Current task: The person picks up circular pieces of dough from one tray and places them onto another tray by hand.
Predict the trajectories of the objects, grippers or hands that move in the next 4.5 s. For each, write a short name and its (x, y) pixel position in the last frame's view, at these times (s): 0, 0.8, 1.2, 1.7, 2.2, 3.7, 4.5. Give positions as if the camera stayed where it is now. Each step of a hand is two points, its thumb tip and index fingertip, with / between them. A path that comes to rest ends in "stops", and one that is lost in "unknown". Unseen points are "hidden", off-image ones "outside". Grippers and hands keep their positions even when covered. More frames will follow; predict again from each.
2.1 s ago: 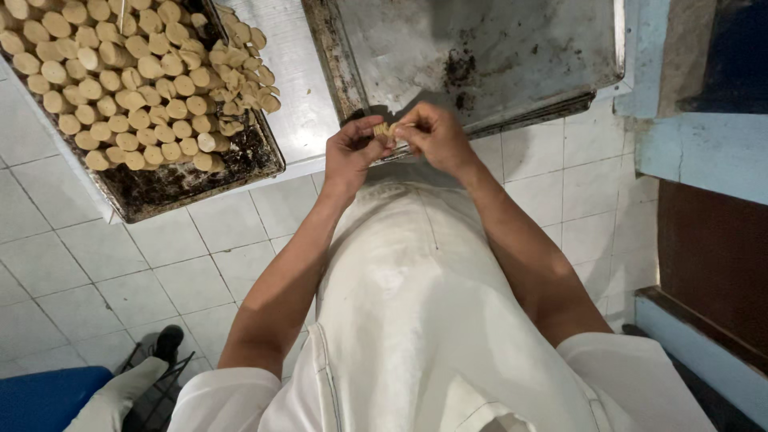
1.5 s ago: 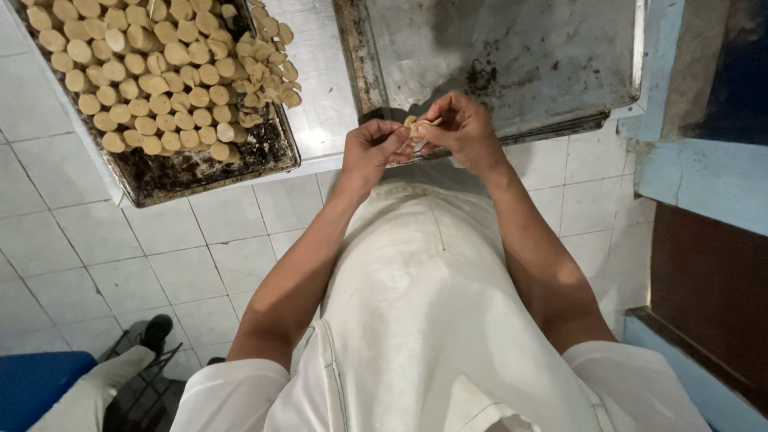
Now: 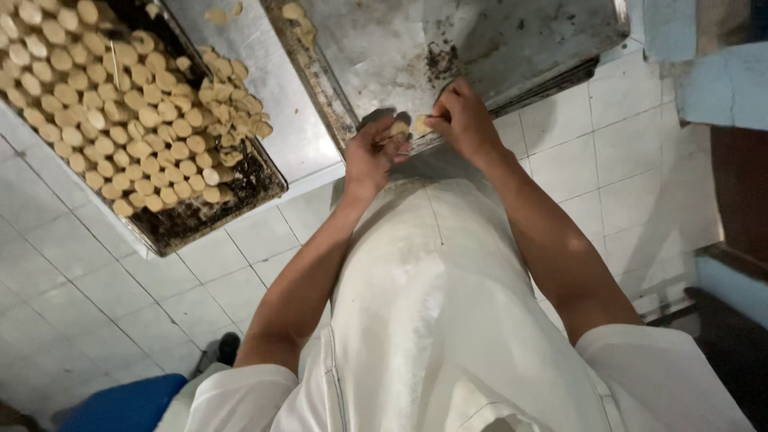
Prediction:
large metal baking tray: (450, 42) (450, 42) (450, 42) (450, 42) (423, 22) (403, 56) (403, 56)
small stack of dough rounds: (397, 130) (415, 124) (417, 122) hidden hidden hidden hidden
stack of dough rounds: (298, 22) (298, 22) (298, 22) (298, 22) (256, 21) (410, 117) (440, 125)
left hand: (402, 138)/(395, 118) (410, 136)/(409, 133) (416, 134)/(415, 133) (444, 114)/(447, 103) (272, 46)/(265, 20) (405, 128)/(403, 103) (425, 140)/(424, 121)
right hand: (424, 121)/(441, 118) (423, 129)/(430, 122) (432, 126)/(443, 119) (463, 101)/(476, 104) (562, 27)/(595, 2) (449, 122)/(451, 118) (438, 135)/(445, 130)

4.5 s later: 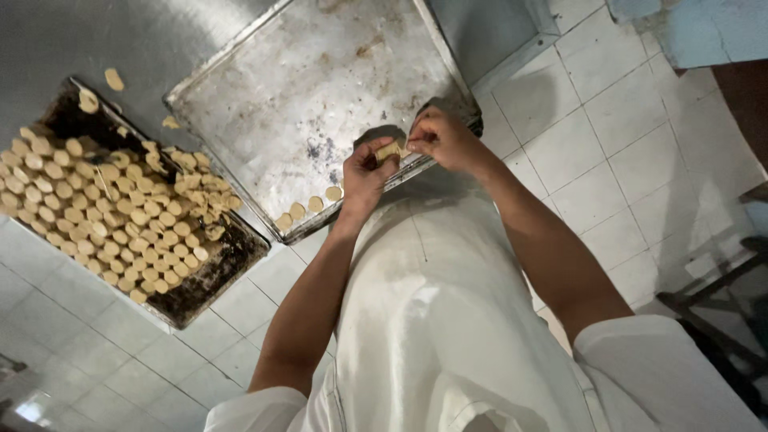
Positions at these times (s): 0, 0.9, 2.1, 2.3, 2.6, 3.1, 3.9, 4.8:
stack of dough rounds: (388, 151) (400, 136) (419, 128) (399, 132) (343, 165) (271, 199) (304, 191) (323, 175)
round dough piece: hidden hidden (453, 110) (428, 130) stops
left hand: (397, 158)/(392, 140) (400, 146)/(396, 130) (417, 137)/(416, 121) (402, 142)/(399, 126) (362, 167)/(356, 152) (306, 187)/(297, 173) (332, 182)/(325, 169) (342, 176)/(336, 161)
right hand: (406, 151)/(412, 144) (411, 142)/(415, 133) (448, 116)/(457, 108) (431, 122)/(440, 108) (368, 156)/(373, 147) (326, 162)/(329, 159) (331, 176)/(338, 167) (352, 165)/(359, 159)

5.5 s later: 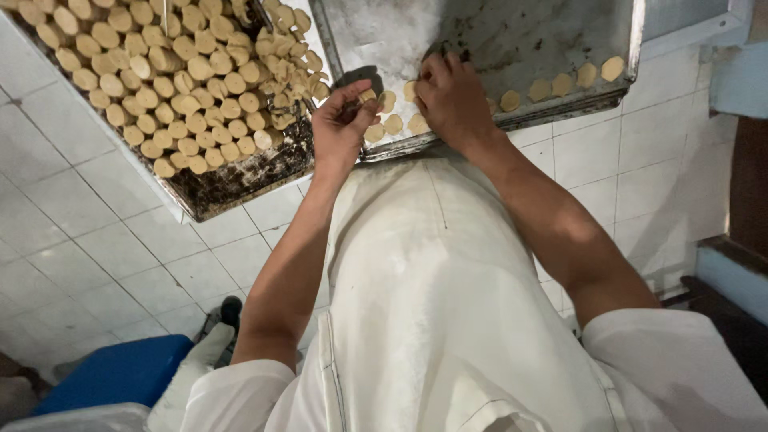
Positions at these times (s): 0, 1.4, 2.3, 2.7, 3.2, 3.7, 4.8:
stack of dough rounds: (367, 96) (379, 96) (385, 103) (405, 98) (414, 95) (421, 99) (422, 98)
left hand: (374, 104)/(369, 85) (384, 102)/(379, 87) (388, 113)/(376, 109) (403, 105)/(391, 106) (410, 106)/(402, 107) (416, 111)/(412, 109) (417, 107)/(420, 108)
right hand: (417, 100)/(422, 91) (419, 93)/(427, 83) (400, 108)/(413, 101) (419, 96)/(428, 97) (423, 99)/(432, 95) (432, 102)/(443, 99) (437, 99)/(443, 105)

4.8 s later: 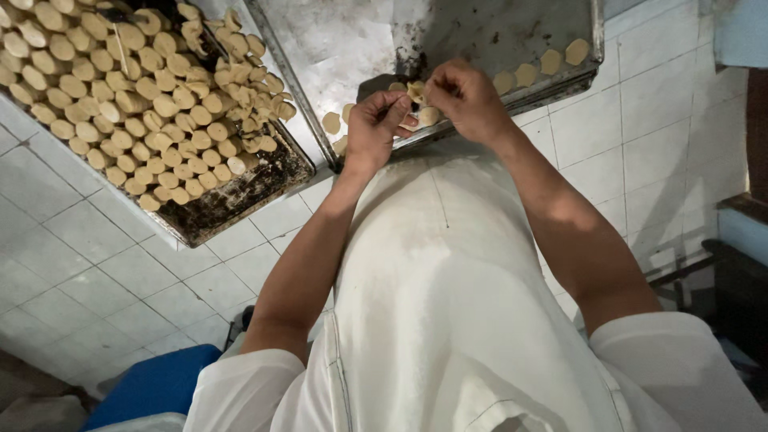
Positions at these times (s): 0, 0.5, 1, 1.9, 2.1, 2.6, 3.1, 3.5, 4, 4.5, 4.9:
stack of dough rounds: hidden hidden hidden hidden hidden hidden (207, 164) (234, 133) (481, 62) (463, 75) (478, 64)
round dough piece: hidden hidden hidden hidden hidden hidden hidden hidden hidden (482, 75) (520, 55)
left hand: (406, 103)/(411, 103) (409, 95)/(416, 91) (412, 98)/(406, 89) (450, 90)/(455, 79) (439, 91)/(442, 78) (339, 113)/(329, 99) (228, 163)/(195, 160) (243, 131)/(227, 115) (487, 81)/(490, 48) (469, 87)/(468, 65) (491, 73)/(490, 51)
right hand: (425, 92)/(433, 97) (432, 88)/(445, 78) (462, 78)/(477, 77) (501, 62)/(510, 64) (467, 68)/(480, 62) (432, 53)/(429, 14) (412, 66)/(406, 27) (541, 20)/outside (501, 73)/(504, 67) (489, 77)/(503, 72) (513, 65)/(531, 60)

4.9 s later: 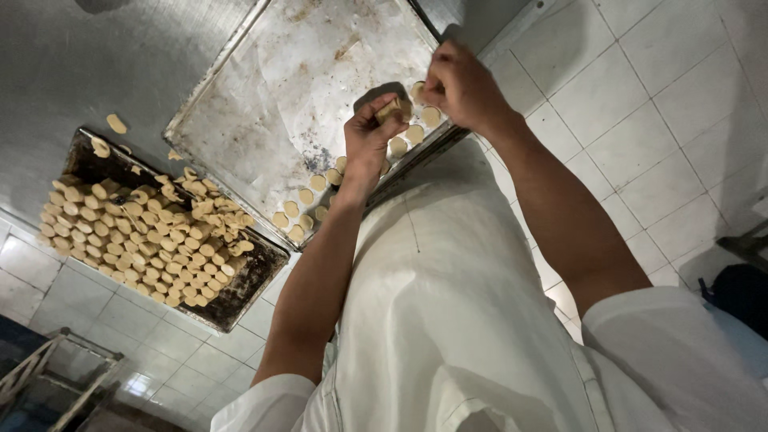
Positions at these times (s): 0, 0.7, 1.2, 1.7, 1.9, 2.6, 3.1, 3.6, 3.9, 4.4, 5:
stack of dough rounds: (388, 110) (404, 93) (390, 88) (344, 126) (332, 143) (293, 174) hidden hidden hidden hidden hidden
stack of dough rounds: hidden hidden hidden hidden hidden hidden (310, 183) (311, 170) (321, 164) (330, 160) (334, 157)
left hand: (401, 115)/(396, 96) (417, 101)/(411, 77) (388, 97)/(391, 91) (344, 136)/(343, 127) (327, 149)/(331, 143) (322, 181)/(311, 173) (322, 184)/(305, 168) (323, 173)/(308, 160) (331, 166)/(319, 152) (340, 163)/(330, 148) (331, 159)/(328, 146)
right hand: (416, 102)/(430, 93) (420, 94)/(427, 86) (396, 92)/(401, 89) (349, 132)/(354, 128) (336, 139)/(340, 136) (304, 172)/(295, 154) (317, 179)/(319, 174) (340, 142)/(344, 132) (329, 159)/(334, 150) (341, 152)/(348, 143) (338, 147)/(343, 144)

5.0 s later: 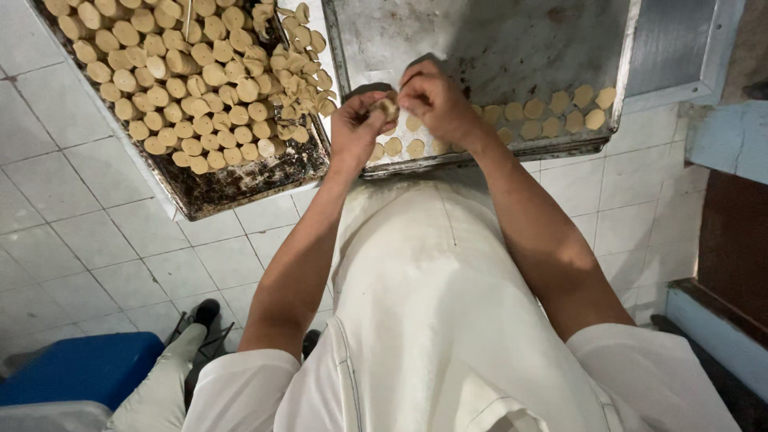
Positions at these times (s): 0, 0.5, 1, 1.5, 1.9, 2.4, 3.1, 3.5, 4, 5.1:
stack of dough rounds: (386, 109) (375, 106) (393, 103) (403, 99) (410, 96) (398, 90) (434, 92) (435, 89) (438, 88) (454, 83)
left hand: (383, 109)/(386, 96) (384, 114)/(381, 95) (397, 114)/(395, 94) (407, 111)/(406, 89) (415, 106)/(415, 88) (406, 100)/(405, 80) (431, 102)/(432, 83) (434, 100)/(425, 94) (437, 101)/(432, 99) (450, 89)/(447, 87)
right hand: (403, 102)/(409, 102) (411, 100)/(423, 98) (406, 103)/(414, 97) (420, 107)/(432, 100) (430, 96)/(445, 89) (425, 100)/(431, 93) (442, 97)/(449, 91) (451, 99)/(465, 95) (454, 100)/(460, 96) (489, 85)/(497, 85)

